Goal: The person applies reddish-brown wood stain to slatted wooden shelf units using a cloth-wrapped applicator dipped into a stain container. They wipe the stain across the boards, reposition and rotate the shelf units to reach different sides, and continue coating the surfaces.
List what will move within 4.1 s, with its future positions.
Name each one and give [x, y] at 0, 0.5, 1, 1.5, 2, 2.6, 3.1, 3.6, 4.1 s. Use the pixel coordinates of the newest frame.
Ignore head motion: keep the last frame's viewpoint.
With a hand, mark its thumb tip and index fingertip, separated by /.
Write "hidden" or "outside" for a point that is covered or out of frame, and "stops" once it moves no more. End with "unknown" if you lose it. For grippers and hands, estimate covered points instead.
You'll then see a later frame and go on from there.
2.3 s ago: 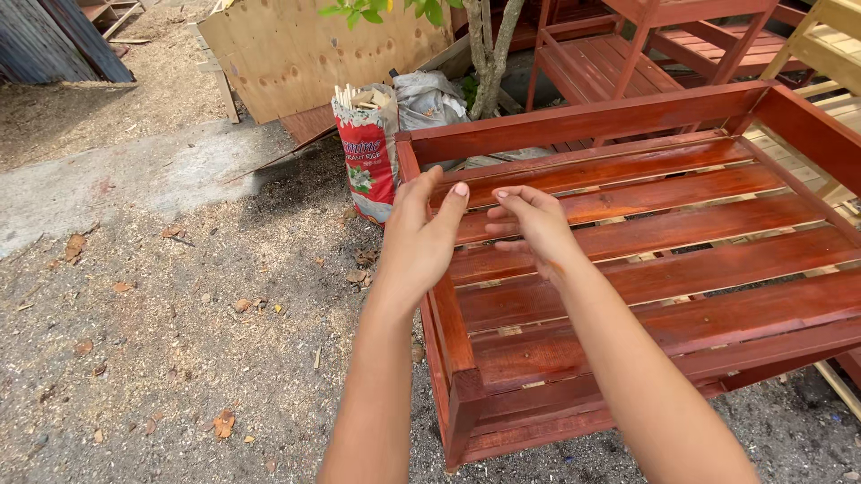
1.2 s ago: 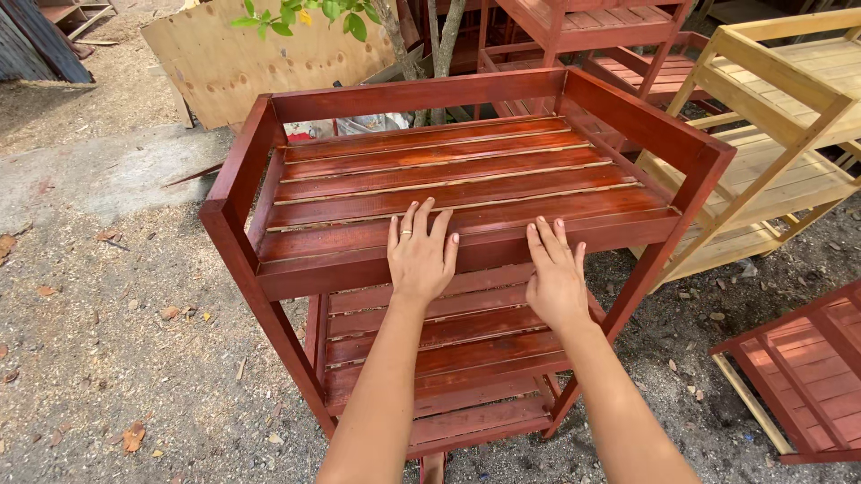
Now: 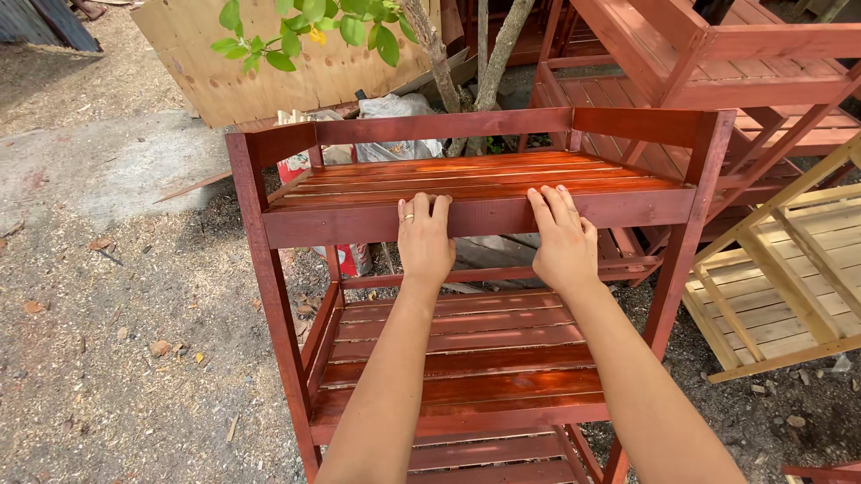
red-stained slatted wooden shelf unit: [471, 309] [472, 299] [473, 294] [473, 301] [470, 320] [451, 316] [445, 329] [455, 335] [485, 320]
left hand: [442, 240]/[446, 199] [429, 229]/[440, 187] [430, 220]/[440, 181] [428, 227]/[440, 199] [492, 259]/[502, 209] [499, 249]/[513, 219] [552, 280]/[570, 232] [582, 329]/[606, 290] [600, 302]/[628, 263]
right hand: [553, 239]/[533, 193] [538, 235]/[524, 187] [533, 235]/[523, 185] [549, 215]/[530, 191] [557, 253]/[548, 215] [643, 270]/[708, 239] [653, 283]/[657, 273] [690, 345]/[693, 333] [699, 336]/[706, 328]

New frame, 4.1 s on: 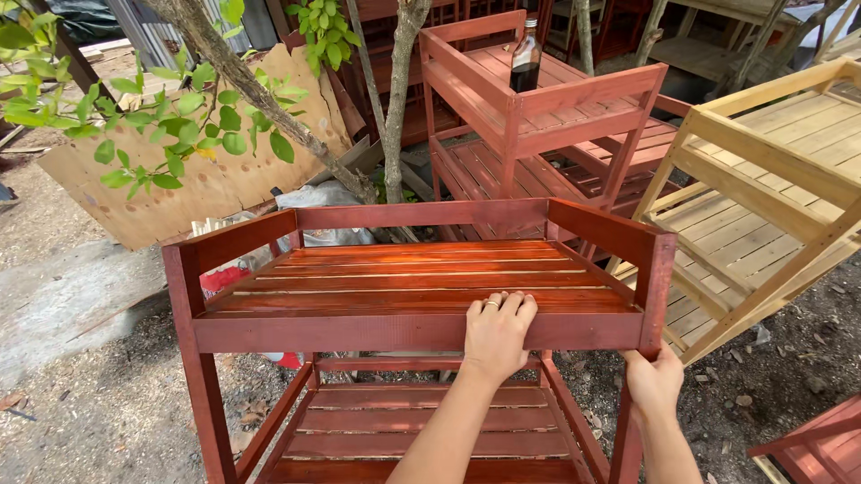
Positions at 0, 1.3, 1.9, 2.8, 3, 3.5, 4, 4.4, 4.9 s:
red-stained slatted wooden shelf unit: [424, 383] [443, 424] stops
left hand: [519, 338]/[529, 296] [521, 338]/[514, 276] [672, 479]/[658, 400] outside outside outside outside outside outside
right hand: [621, 346]/[626, 337] [598, 363]/[648, 312] outside/[801, 450] outside outside outside outside outside outside

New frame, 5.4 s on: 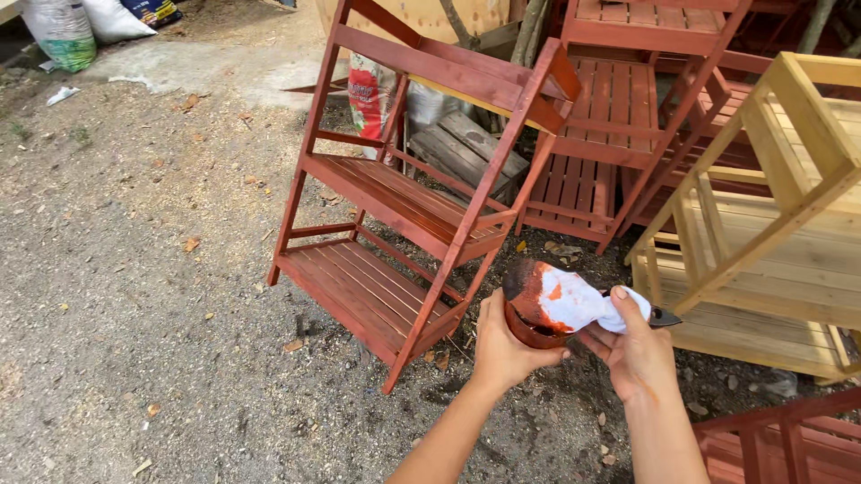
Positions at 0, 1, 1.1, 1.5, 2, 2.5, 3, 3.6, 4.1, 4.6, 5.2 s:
orange-stained plastic stain cup: [534, 320] [331, 162] [330, 154] [323, 138] [329, 138] [350, 143] [366, 143] [348, 118] [348, 109] [349, 101] [346, 93]
brush wrapped in white cloth: [585, 302] [355, 131] [340, 128] [304, 94] [319, 110] [328, 122] [390, 134] [387, 175] [402, 173] [406, 169] [397, 171]
left hand: [565, 354]/[506, 287] [393, 239]/[362, 196] [393, 236]/[368, 191] [380, 234]/[366, 188] [377, 233]/[371, 188] [375, 223]/[372, 192] [387, 219]/[374, 180] [370, 182]/[358, 158] [371, 173]/[360, 151] [377, 168]/[368, 145] [377, 159]/[363, 135]
right hand: [619, 294]/[610, 296] [401, 176]/[409, 167] [392, 186]/[401, 176] [370, 193]/[381, 186] [367, 200]/[375, 192] [369, 223]/[369, 202] [436, 210]/[443, 212] [407, 220]/[413, 221] [442, 247]/[449, 246] [454, 250]/[460, 248] [429, 225]/[435, 224]

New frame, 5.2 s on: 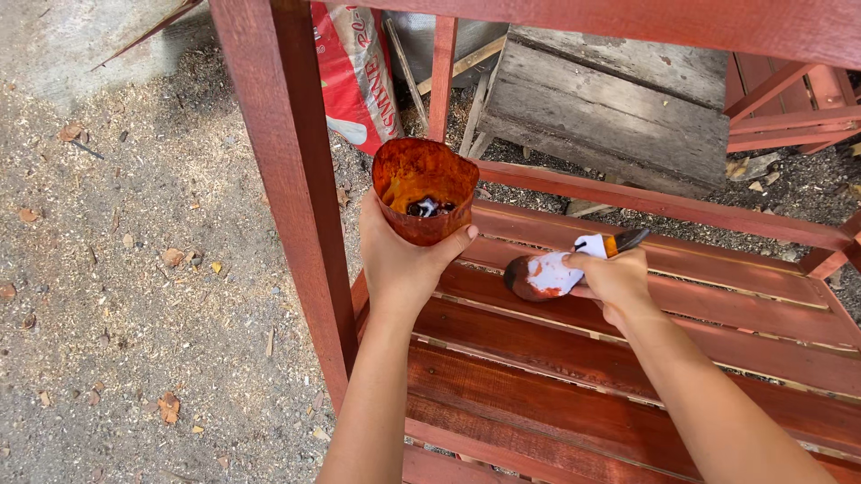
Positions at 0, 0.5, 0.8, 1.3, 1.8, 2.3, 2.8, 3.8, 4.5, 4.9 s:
orange-stained plastic stain cup: [424, 191] [410, 190] [412, 192] [424, 196] [476, 225] [460, 213] [449, 224] [530, 244] [521, 241] [495, 243]
brush wrapped in white cloth: [568, 266] [515, 262] [467, 260] [500, 266] [799, 340] [580, 262] [502, 243] [687, 316] [613, 301] [661, 297]
left hand: [474, 229]/[403, 178] [465, 225]/[394, 176] [467, 231]/[397, 181] [475, 238]/[406, 185] [515, 269]/[457, 206] [504, 259]/[437, 193] [497, 265]/[432, 205] [567, 293]/[504, 218] [563, 289]/[496, 227] [543, 288]/[472, 230]
right hand: [562, 256]/[570, 247] [503, 253]/[509, 251] [462, 257]/[469, 259] [495, 264]/[505, 264] [784, 332]/[825, 339] [579, 274]/[574, 255] [493, 257]/[492, 239] [678, 318]/[691, 303] [612, 317]/[609, 297] [655, 292]/[664, 279]

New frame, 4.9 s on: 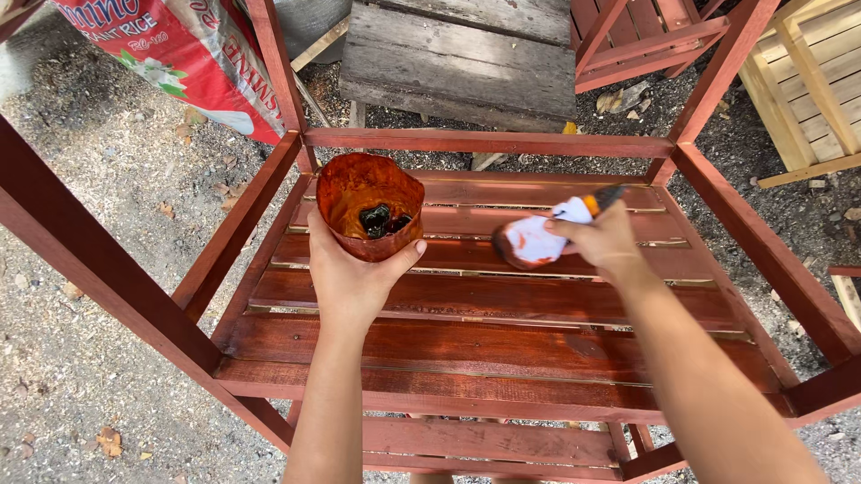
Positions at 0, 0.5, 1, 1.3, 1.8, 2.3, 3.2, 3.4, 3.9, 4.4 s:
orange-stained plastic stain cup: [370, 206] [392, 197] [499, 226] [538, 236] [560, 240] [523, 215] [467, 214] [465, 215] [481, 227] [488, 225]
brush wrapped in white cloth: [556, 230] [473, 239] [669, 244] [707, 260] [640, 237] [647, 242] [564, 231] [621, 225] [664, 240] [680, 250]
left hand: [422, 240]/[347, 197] [443, 233]/[369, 187] [510, 271]/[473, 194] [527, 277]/[513, 192] [552, 277]/[546, 196] [511, 260]/[493, 178] [475, 262]/[431, 184] [475, 264]/[429, 186] [490, 273]/[446, 195] [495, 272]/[448, 194]
right hand: [549, 226]/[556, 213] [467, 238]/[480, 231] [652, 233]/[682, 229] [691, 256]/[712, 243] [618, 231]/[641, 221] [649, 243]/[661, 230] [590, 242]/[570, 230] [620, 235]/[616, 218] [639, 239]/[670, 227] [672, 262]/[689, 245]

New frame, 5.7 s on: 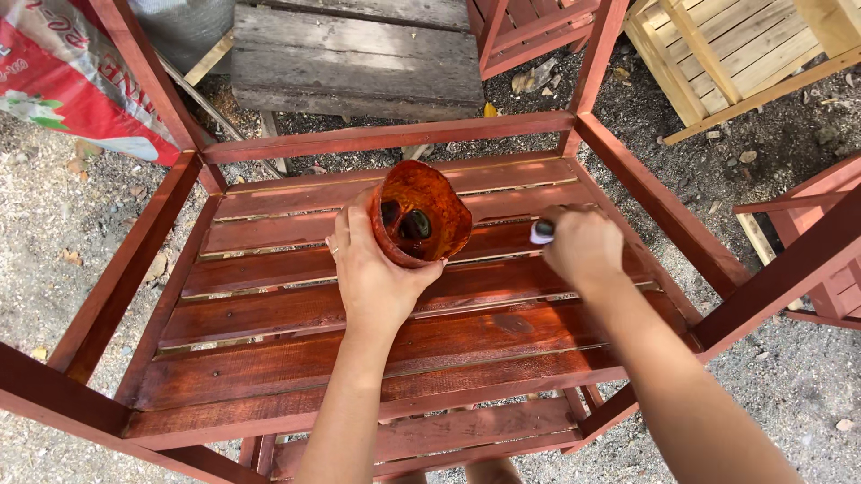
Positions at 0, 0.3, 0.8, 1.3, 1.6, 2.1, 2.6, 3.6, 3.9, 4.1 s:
orange-stained plastic stain cup: [418, 215] [418, 225] [403, 223] [307, 242] [251, 260] [236, 248] [205, 217] [326, 226] [343, 227] [347, 211]
brush wrapped in white cloth: [543, 231] [504, 236] [491, 254] [447, 205] [399, 226] [574, 210] [322, 209] [532, 196] [378, 211] [381, 194]
left hand: [441, 261]/[380, 190] [440, 268]/[379, 201] [433, 259]/[367, 206] [357, 268]/[257, 230] [316, 272]/[199, 255] [302, 267]/[188, 240] [273, 249]/[151, 214] [352, 254]/[271, 189] [354, 249]/[304, 185] [348, 239]/[317, 167]
right hand: [553, 241]/[551, 223] [527, 238]/[521, 226] [510, 271]/[500, 245] [462, 220]/[466, 209] [393, 229]/[394, 213] [568, 210]/[575, 197] [296, 229]/[303, 232] [528, 199]/[542, 178] [355, 214]/[362, 196] [359, 198]/[364, 182]

